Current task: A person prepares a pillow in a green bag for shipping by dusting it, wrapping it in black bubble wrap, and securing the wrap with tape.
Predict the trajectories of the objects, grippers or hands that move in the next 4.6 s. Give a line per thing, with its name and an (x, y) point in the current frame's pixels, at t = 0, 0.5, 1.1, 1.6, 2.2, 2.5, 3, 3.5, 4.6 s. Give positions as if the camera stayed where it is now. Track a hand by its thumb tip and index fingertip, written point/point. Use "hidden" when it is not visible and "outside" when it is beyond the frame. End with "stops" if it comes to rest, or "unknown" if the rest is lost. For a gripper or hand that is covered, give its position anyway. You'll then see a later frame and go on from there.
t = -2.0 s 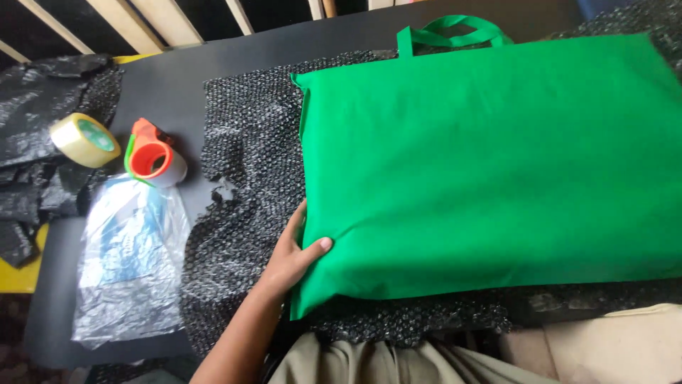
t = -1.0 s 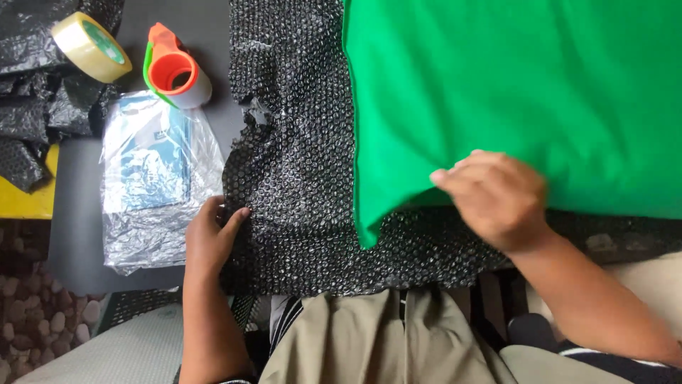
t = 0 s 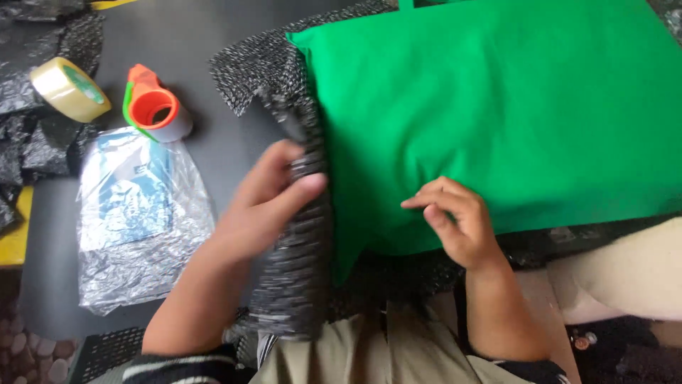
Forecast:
green tote bag with pillow: (496, 123) (496, 123) (496, 123) (496, 123) (496, 123) (496, 123) (496, 123) (540, 110) (514, 107)
large black bubble wrap sheet: (293, 203) (369, 172) (371, 176) (369, 159) (397, 140) (393, 178) (388, 179) (378, 170) (320, 158)
left hand: (319, 183)/(309, 166) (430, 160)/(423, 169) (279, 121)/(301, 134) (294, 36)/(291, 48) (334, 11)/(329, 5) (373, 126)/(369, 81) (365, 96)/(370, 73) (304, 66)/(318, 48) (221, 119)/(230, 117)
right hand: (427, 209)/(406, 207) (396, 247)/(407, 227) (441, 224)/(441, 230) (447, 221)/(452, 227) (458, 229)/(457, 234) (491, 215)/(489, 202) (498, 176)/(500, 153) (414, 193)/(407, 170) (440, 186)/(441, 161)

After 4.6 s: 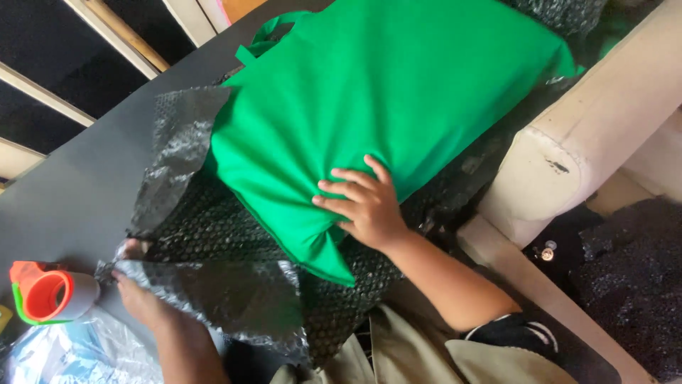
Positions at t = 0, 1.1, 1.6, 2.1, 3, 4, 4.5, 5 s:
green tote bag with pillow: (373, 107) (344, 112) (313, 95) stops
large black bubble wrap sheet: (218, 256) (193, 250) (276, 210) (307, 205) (291, 191) (264, 232) (275, 232) (269, 225)
left hand: (116, 271)/(129, 261) (92, 238)/(108, 231) (243, 161)/(232, 141) (307, 154)/(280, 132) (175, 120)/(177, 127) (257, 247)/(231, 202) stops
right hand: (331, 219)/(315, 202) (263, 325)/(247, 243) (325, 247)/(316, 229) (390, 227)/(390, 214) (393, 208)/(389, 196) (360, 195)/(362, 188) (349, 213)/(370, 196) (339, 215)/(358, 176)

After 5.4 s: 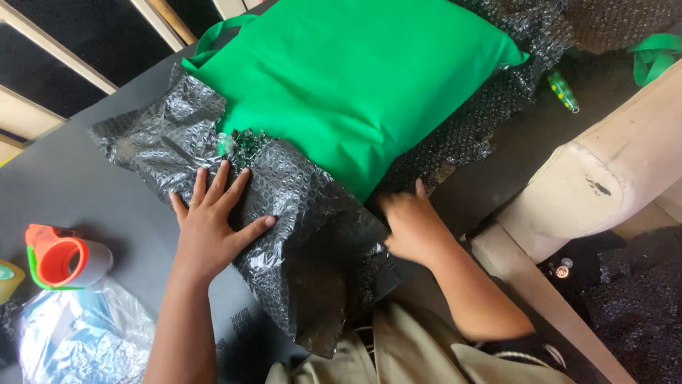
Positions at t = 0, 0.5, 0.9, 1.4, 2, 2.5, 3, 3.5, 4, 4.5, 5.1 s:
green tote bag with pillow: (346, 80) (346, 80) (346, 80) (345, 71) (297, 106) (170, 128) (170, 128) (170, 128) (170, 128) (170, 128) (200, 165)
large black bubble wrap sheet: (288, 208) (294, 223) (289, 210) (292, 202) (433, 145) (497, 75) (484, 67) (321, 139) (316, 154) (328, 165) (307, 166)
left hand: (275, 218)/(248, 170) (282, 216)/(249, 165) (289, 213)/(249, 161) (289, 215)/(254, 164) (195, 234)/(172, 197) (201, 240)/(146, 183) (209, 233)/(160, 189) (222, 224)/(171, 180) (220, 223)/(168, 178) (206, 215)/(142, 164) (132, 230)/(85, 205)
right hand: (375, 238)/(382, 209) (383, 259)/(369, 226) (376, 234)/(402, 244) (500, 7)/(502, 4) (438, 89)/(436, 87) (625, 28)/(634, 37) outside (311, 259)/(284, 268) (348, 261)/(319, 262) (366, 253)/(336, 242) (434, 71)/(431, 49)

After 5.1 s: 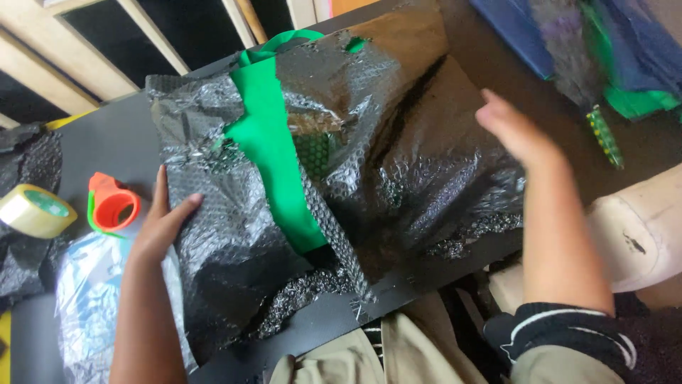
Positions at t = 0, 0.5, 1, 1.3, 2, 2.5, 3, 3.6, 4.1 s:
green tote bag with pillow: (272, 149) (268, 159) (262, 185) stops
large black bubble wrap sheet: (357, 171) (359, 180) (363, 178) (350, 175) (335, 163) (324, 157) (340, 175) (361, 185) (359, 172)
left hand: (192, 196)/(155, 166) (214, 231)/(174, 187) (300, 123)/(293, 91) (258, 148)/(262, 119) (276, 154)/(276, 129) (271, 138)/(264, 111) (175, 186)/(165, 145) (269, 211)/(239, 164) (257, 200)/(244, 170)
right hand: (493, 106)/(492, 87) (478, 152)/(496, 97) (427, 163)/(418, 129) (416, 165)/(405, 134) (406, 25)/(410, 24) (376, 20)/(381, 31) (325, 69)/(341, 47) (270, 105)/(263, 117) (241, 200)/(234, 174)

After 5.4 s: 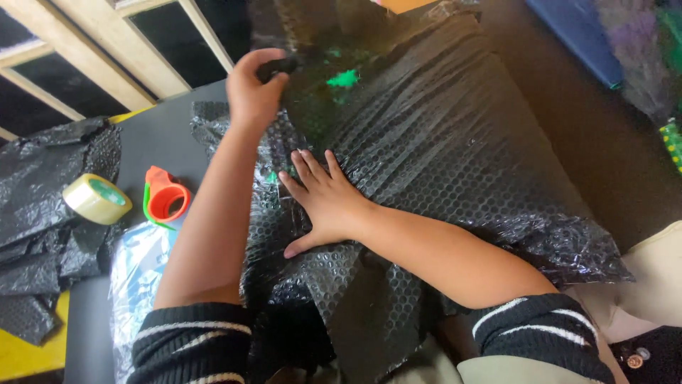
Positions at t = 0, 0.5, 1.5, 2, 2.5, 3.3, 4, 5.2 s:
green tote bag with pillow: (343, 79) (343, 79) (343, 79) (343, 79) (343, 79) (343, 79) (343, 79) (276, 164)
large black bubble wrap sheet: (416, 171) (405, 171) (401, 184) (403, 186) (400, 197) (380, 200) (385, 191) (391, 176)
left hand: (286, 76)/(281, 58) (275, 181)/(264, 152) (252, 170)/(252, 134) (270, 165)/(290, 158) (294, 190)/(291, 159) (295, 186)/(294, 158) (295, 186)/(296, 158) (241, 196)/(222, 162)
right hand: (287, 258)/(281, 172) (285, 208)/(284, 178) (255, 256)/(255, 184) (263, 264)/(261, 202) (352, 302)/(347, 292) (529, 251)/(532, 255) (499, 260)/(518, 214) (327, 255)/(319, 223)

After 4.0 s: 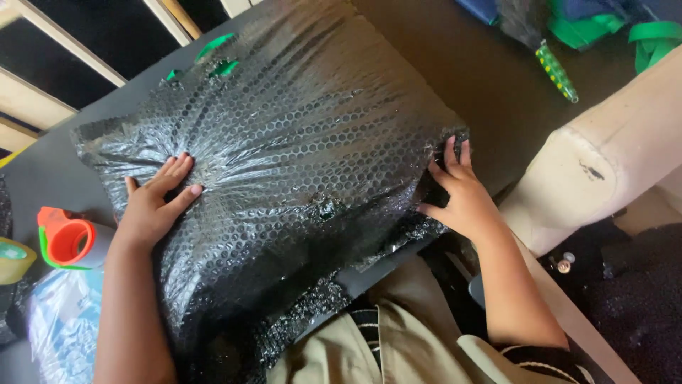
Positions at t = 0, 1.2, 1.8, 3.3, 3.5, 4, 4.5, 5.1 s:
green tote bag with pillow: (224, 69) (171, 170) (157, 119) (168, 117) stops
large black bubble wrap sheet: (293, 171) (284, 153) (278, 128) (267, 141) stops
orange and green tape dispenser: (71, 239) (71, 239) (71, 239) (307, 269) (304, 262) (302, 254) (304, 254) (314, 270)
left hand: (197, 188)/(194, 160) (137, 213)/(105, 183) (148, 182)/(124, 163) (294, 274)/(292, 253) (296, 284)/(283, 254) (331, 288)/(304, 290) (327, 290)/(298, 299) (315, 307)/(298, 307)
right hand: (421, 209)/(427, 161) (250, 249)/(232, 220) (214, 207)/(193, 173) (316, 235)/(314, 226) (320, 227)/(322, 228) (334, 221)/(337, 225) (329, 245)/(348, 243) (387, 213)/(407, 215)

